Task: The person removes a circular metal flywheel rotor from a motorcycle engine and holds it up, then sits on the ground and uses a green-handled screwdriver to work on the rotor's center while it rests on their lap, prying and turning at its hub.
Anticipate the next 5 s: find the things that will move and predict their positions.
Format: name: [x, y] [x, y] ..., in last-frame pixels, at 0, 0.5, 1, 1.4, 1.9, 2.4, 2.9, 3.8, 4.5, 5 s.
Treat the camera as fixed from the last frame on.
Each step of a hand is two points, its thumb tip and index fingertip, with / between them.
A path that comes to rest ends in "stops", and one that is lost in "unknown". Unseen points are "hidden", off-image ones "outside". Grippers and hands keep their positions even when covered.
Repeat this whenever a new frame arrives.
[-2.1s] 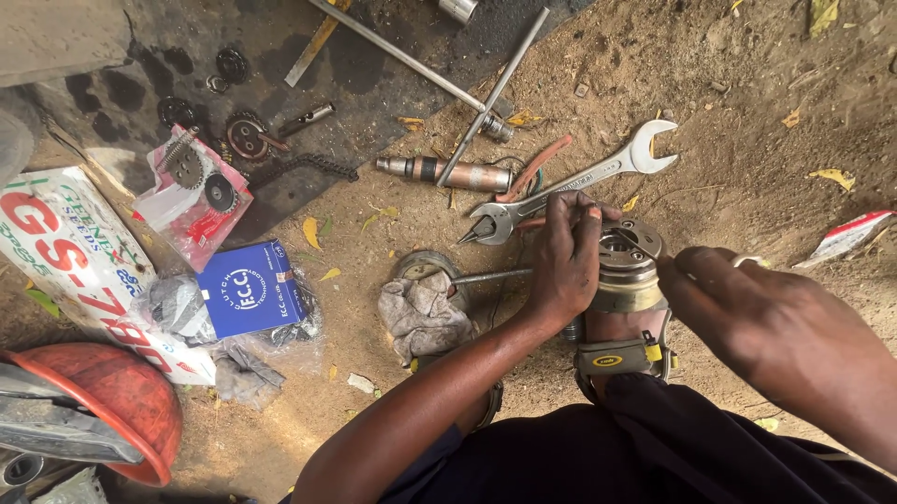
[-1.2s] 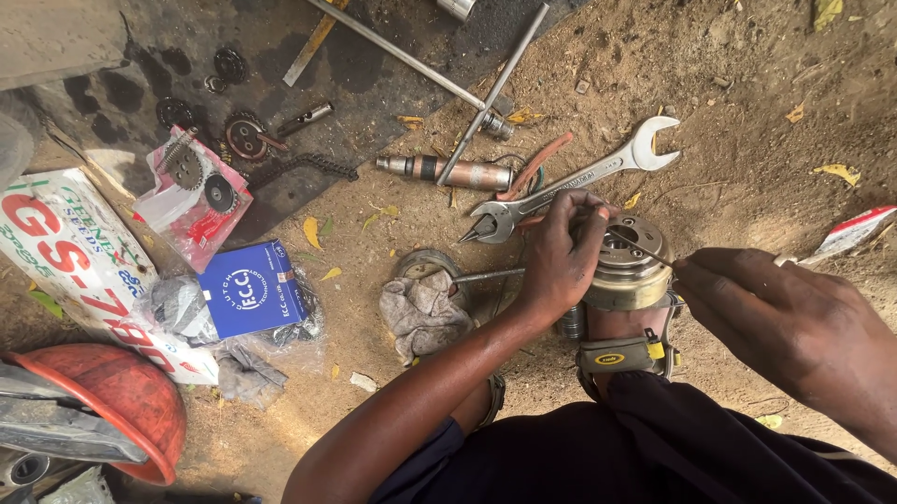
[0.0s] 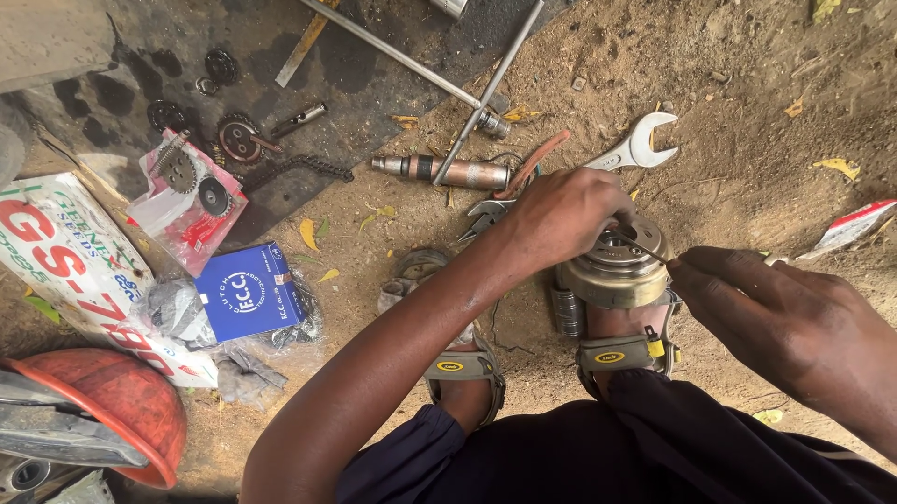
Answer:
green-handled screwdriver: [674, 266] [675, 266] [671, 265] [671, 264] [668, 264] [667, 262] [665, 261] [660, 269] [665, 272] [743, 262]
left hand: [610, 220]/[623, 222] [612, 222]/[614, 217] [608, 202]/[615, 195] [616, 201]/[620, 192] [611, 213]/[616, 197] [629, 221]/[623, 205] [626, 220]/[616, 210] [617, 227]/[613, 201] [617, 227]/[612, 211] [621, 228]/[615, 211]
right hand: [707, 313]/[682, 276] [708, 310]/[683, 274] [702, 312]/[674, 270] [701, 310]/[673, 270] [704, 310]/[676, 270] [689, 306]/[679, 265] [690, 313]/[670, 267] [698, 324]/[659, 274] [712, 331]/[661, 277] [769, 313]/[752, 267]

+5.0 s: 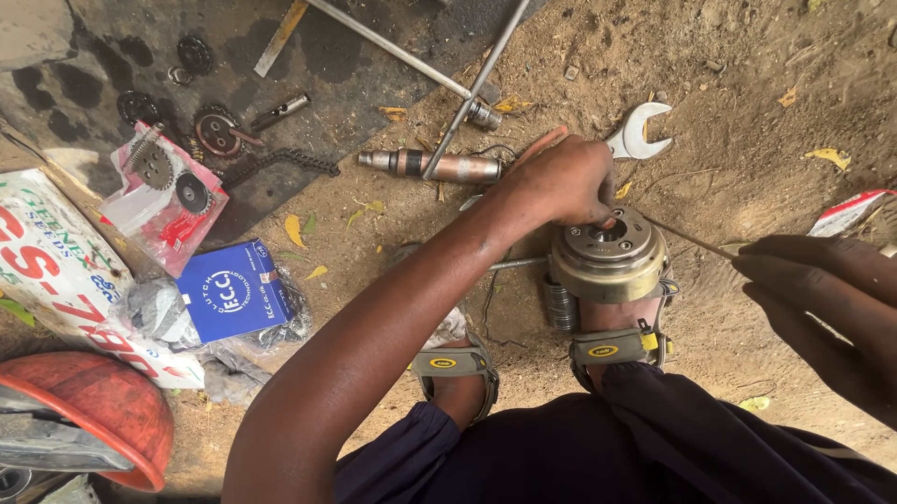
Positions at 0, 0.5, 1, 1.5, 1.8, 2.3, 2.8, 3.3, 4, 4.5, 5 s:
green-handled screwdriver: [729, 256] [713, 261] [707, 249] [714, 255] [714, 258] [715, 250] [727, 248] [730, 256] [725, 258] stops
left hand: [606, 223]/[599, 205] [605, 231]/[603, 215] [606, 236]/[598, 215] [606, 240]/[594, 220] [606, 241]/[596, 225] [595, 231]/[600, 217] [600, 216]/[612, 209] [596, 224]/[615, 217] [594, 205]/[606, 202] [608, 214]/[616, 212] [603, 224]/[619, 214]
right hand: [755, 307]/[737, 261] [736, 298]/[725, 266] [715, 274]/[707, 247] [720, 280]/[717, 255] [717, 282]/[710, 256] [722, 274]/[719, 251] [725, 263]/[719, 241] [726, 278]/[722, 253] [730, 276]/[723, 252] [727, 282]/[723, 255] [720, 278]/[712, 253]

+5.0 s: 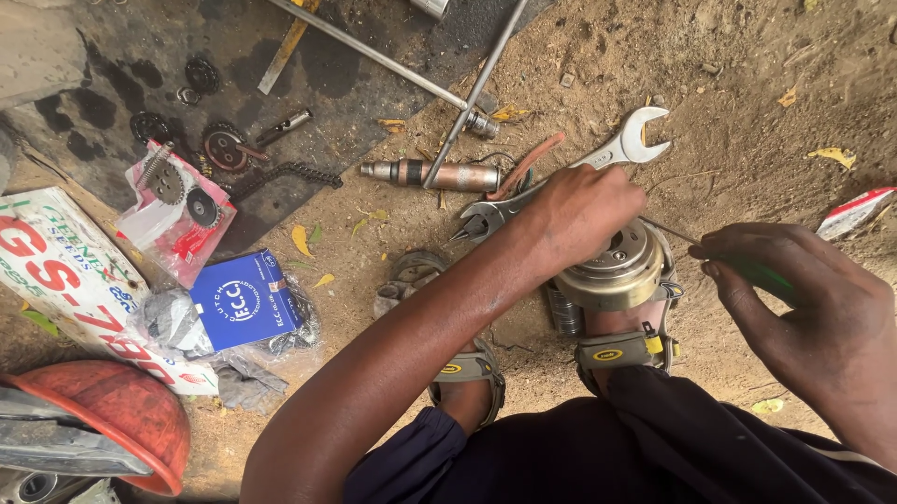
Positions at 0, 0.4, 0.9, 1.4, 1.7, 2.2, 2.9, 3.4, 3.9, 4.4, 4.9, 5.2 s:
green-handled screwdriver: [715, 253] [711, 236] [690, 242] [692, 241] [725, 260] [672, 259] [672, 256] [669, 261] [679, 276] [703, 258] stops
left hand: [602, 219]/[618, 209] [603, 239]/[606, 207] [600, 236]/[600, 215] [592, 221]/[602, 214] [589, 213]/[605, 213] [589, 214]/[601, 210] [593, 214]/[603, 209] [595, 217]/[603, 207] [596, 218]/[603, 207] [590, 208]/[596, 191] [591, 211]/[599, 196] [593, 212]/[601, 198]
right hand: [713, 270]/[705, 246] [706, 252]/[705, 229] [685, 257]/[686, 231] [688, 259]/[687, 234] [720, 284]/[720, 251] [690, 304]/[679, 270] [685, 298]/[682, 265] [685, 308]/[677, 272] [679, 309]/[674, 275] [690, 268]/[695, 247] [696, 262]/[706, 248] [673, 262]/[685, 242]

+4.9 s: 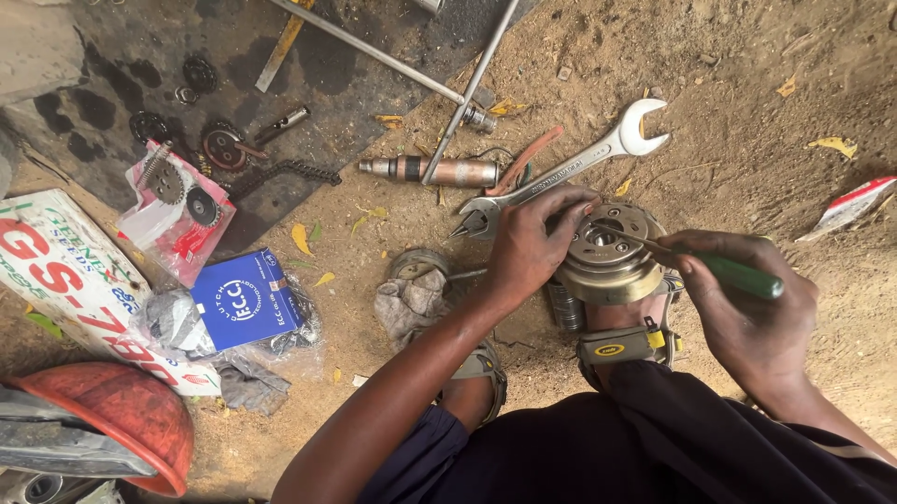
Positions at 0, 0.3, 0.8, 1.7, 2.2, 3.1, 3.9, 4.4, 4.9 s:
green-handled screwdriver: [695, 260] [691, 258] [681, 291] [684, 280] [691, 283] [655, 277] stops
right hand: [679, 260]/[689, 246] [659, 261]/[669, 240] [654, 287]/[663, 267] [642, 278]/[653, 258] [647, 274]/[656, 256] [664, 316]/[629, 281] [641, 267]/[631, 234] [612, 221]/[607, 197] [607, 228]/[603, 206]

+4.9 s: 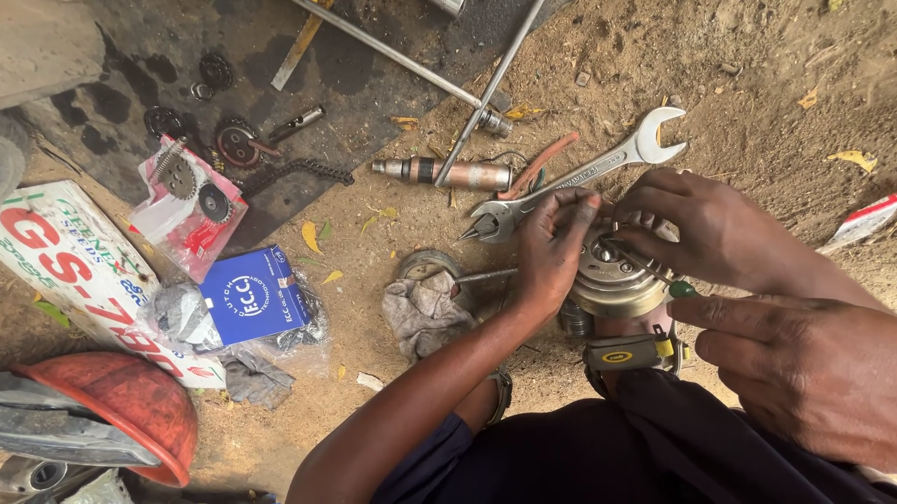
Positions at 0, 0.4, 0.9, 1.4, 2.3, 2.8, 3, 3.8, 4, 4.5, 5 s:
left hand: [597, 210]/[595, 201] [582, 202]/[591, 201] [576, 197]/[589, 203] [577, 198]/[589, 204] [577, 194]/[588, 201] [575, 198]/[588, 209] [574, 198]/[586, 210] [566, 197]/[588, 203] [566, 197]/[588, 204] [571, 197]/[589, 210] [577, 201]/[592, 205]
right hand: [623, 237]/[620, 216] [616, 247]/[602, 222] [610, 238]/[611, 223] [605, 234]/[615, 225] [613, 247]/[609, 227] [608, 245]/[608, 227] [608, 244]/[609, 227] [615, 249]/[584, 214] [610, 248]/[590, 222] [618, 248]/[621, 236] [621, 238]/[622, 223]

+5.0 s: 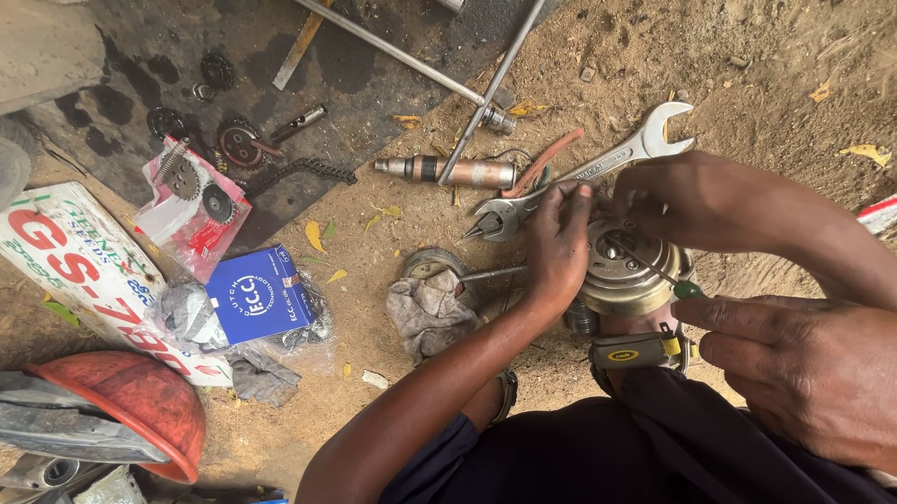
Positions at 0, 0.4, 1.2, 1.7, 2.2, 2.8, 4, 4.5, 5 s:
round metal flywheel rotor: [626, 265] [626, 268] [613, 263] [609, 261] [613, 261] [610, 263] [614, 254] [609, 248] [609, 248]
left hand: [579, 191]/[595, 195] [608, 218]/[606, 205] [625, 234]/[609, 214] [624, 244]/[618, 215] [612, 233]/[614, 209] [617, 237]/[602, 212] [586, 224]/[587, 214] [603, 219]/[605, 222] [603, 231]/[597, 223]
right hand: [625, 228]/[626, 213] [657, 260]/[633, 229] [669, 307]/[642, 271] [635, 248]/[634, 263] [705, 310]/[654, 312] [602, 322]/[627, 229] [612, 317]/[625, 231] [618, 310]/[625, 223] [622, 309]/[632, 223]

